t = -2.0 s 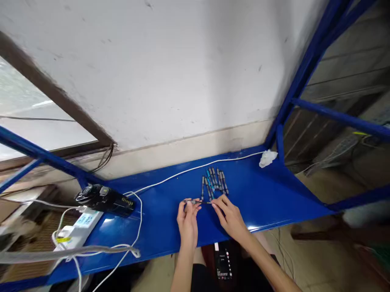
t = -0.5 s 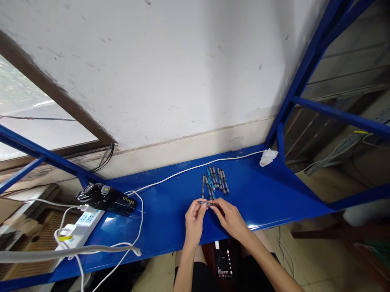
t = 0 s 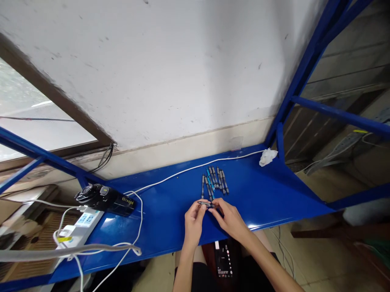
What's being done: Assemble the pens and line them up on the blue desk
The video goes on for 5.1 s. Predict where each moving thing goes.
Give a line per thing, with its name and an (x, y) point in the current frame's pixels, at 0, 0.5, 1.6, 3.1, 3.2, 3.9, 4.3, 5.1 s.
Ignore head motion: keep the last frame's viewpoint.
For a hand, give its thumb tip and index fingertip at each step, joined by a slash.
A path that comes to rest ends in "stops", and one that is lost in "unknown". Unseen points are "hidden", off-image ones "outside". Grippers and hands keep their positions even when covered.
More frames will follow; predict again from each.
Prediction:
left hand: (205, 205)/(207, 202) (203, 204)/(206, 201) (204, 204)/(207, 201) (201, 204)/(201, 202) (199, 204)/(199, 202) (197, 203)/(198, 202) (200, 204)/(199, 204) (203, 208)/(202, 206)
right hand: (213, 209)/(211, 207) (214, 208)/(210, 208) (214, 208)/(210, 207) (215, 208)/(212, 215) (213, 210)/(212, 208) (214, 208)/(213, 213) (215, 206)/(217, 219) (221, 202)/(223, 212)

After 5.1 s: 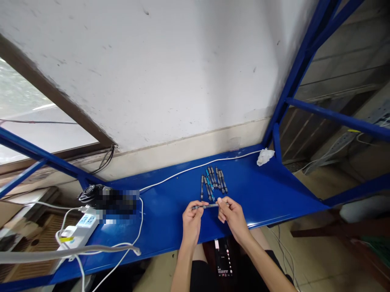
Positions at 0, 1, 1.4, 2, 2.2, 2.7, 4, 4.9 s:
dark grey pen: (207, 206) (254, 201) (252, 196) (253, 191) (248, 192) (230, 182) hidden hidden
dark grey pen: (202, 187) (202, 187) (202, 187) (200, 191) (196, 187) (184, 191) (195, 164) (196, 169)
left hand: (202, 207)/(201, 206) (204, 194)/(203, 191) (202, 197)/(200, 191) (201, 196)/(200, 193) (196, 194)/(193, 188) (189, 195)/(188, 189) (197, 165)/(198, 159) (198, 168)/(197, 167)
right hand: (219, 200)/(222, 210) (271, 179)/(268, 187) (272, 180)/(269, 191) (271, 178)/(264, 187) (269, 181)/(255, 182) (229, 190)/(225, 182) (200, 169)/(197, 168) (202, 171)/(202, 172)

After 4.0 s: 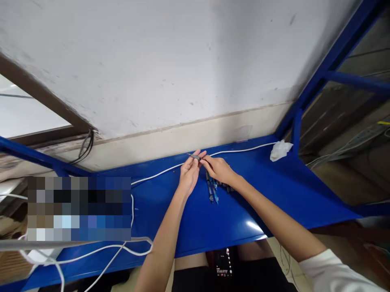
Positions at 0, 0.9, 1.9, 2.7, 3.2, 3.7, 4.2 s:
dark grey pen: (196, 157) (198, 163) (199, 164) (196, 163) (190, 161) (188, 161) (200, 163)
left hand: (199, 160)/(200, 151) (200, 162)/(199, 160) (202, 164)/(199, 161) (199, 162)/(197, 161) (188, 159)/(188, 159) (183, 159)/(185, 159) (201, 163)/(201, 161)
right hand: (202, 164)/(199, 162) (205, 166)/(204, 167) stops

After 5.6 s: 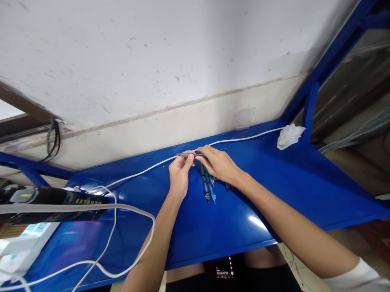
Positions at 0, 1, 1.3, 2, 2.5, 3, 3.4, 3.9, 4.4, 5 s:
dark grey pen: (190, 154) (187, 154) (187, 154) (185, 154) (221, 138) (234, 146) (233, 146) (243, 150) (237, 166) (243, 166)
dark grey pen: (205, 184) (205, 184) (205, 184) (205, 184) (205, 184) (199, 187) (198, 186) (193, 166) (183, 165) (174, 156)
left hand: (194, 155)/(194, 152) (189, 153)/(190, 153) (189, 154)/(190, 152) (188, 154)/(188, 153) (209, 173)/(201, 169) (197, 170)/(198, 163) (198, 175)/(201, 165) (198, 169)/(201, 162) (177, 159)/(177, 150) (174, 153)/(177, 146)
right hand: (199, 159)/(197, 156) (198, 159)/(198, 159) (197, 155)/(199, 165) (195, 155)/(198, 165) (232, 121)/(229, 135) (247, 126)/(244, 143) (242, 126)/(244, 143) (238, 156)/(233, 148) (235, 179)/(233, 167) (189, 159)/(190, 160)

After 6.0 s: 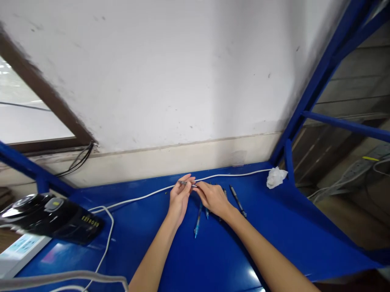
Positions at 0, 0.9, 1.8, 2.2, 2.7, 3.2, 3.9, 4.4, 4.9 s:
dark grey pen: (190, 183) (186, 186) (180, 184) (181, 184) (189, 183) stops
left hand: (190, 183)/(189, 177) (191, 182)/(189, 185) (180, 178)/(180, 181) (182, 179)/(182, 181) (190, 182)/(191, 180) stops

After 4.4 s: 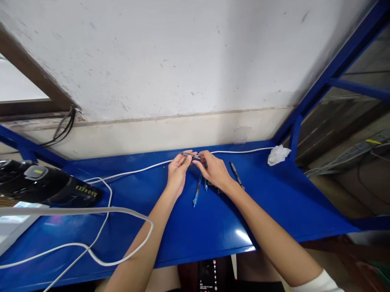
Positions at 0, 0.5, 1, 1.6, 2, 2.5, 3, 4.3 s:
dark grey pen: (192, 157) (192, 156) (191, 156) (188, 155) (221, 146) (230, 156) (233, 152) (229, 178)
light blue pen: (197, 191) (197, 191) (197, 191) (197, 191) (197, 191) (197, 176) (191, 174) (187, 163)
left hand: (192, 157)/(192, 152) (191, 156)/(191, 152) (191, 156)/(191, 152) (189, 155)/(188, 153) (206, 178)/(197, 173) (197, 178)/(195, 177) (194, 163)/(191, 167) (182, 155)/(184, 157)
right hand: (197, 161)/(197, 159) (197, 161)/(198, 159) (198, 158)/(195, 166) (195, 158)/(195, 167) (226, 135)/(225, 142) (242, 142)/(242, 154) (247, 138)/(243, 150) (231, 184)/(229, 175)

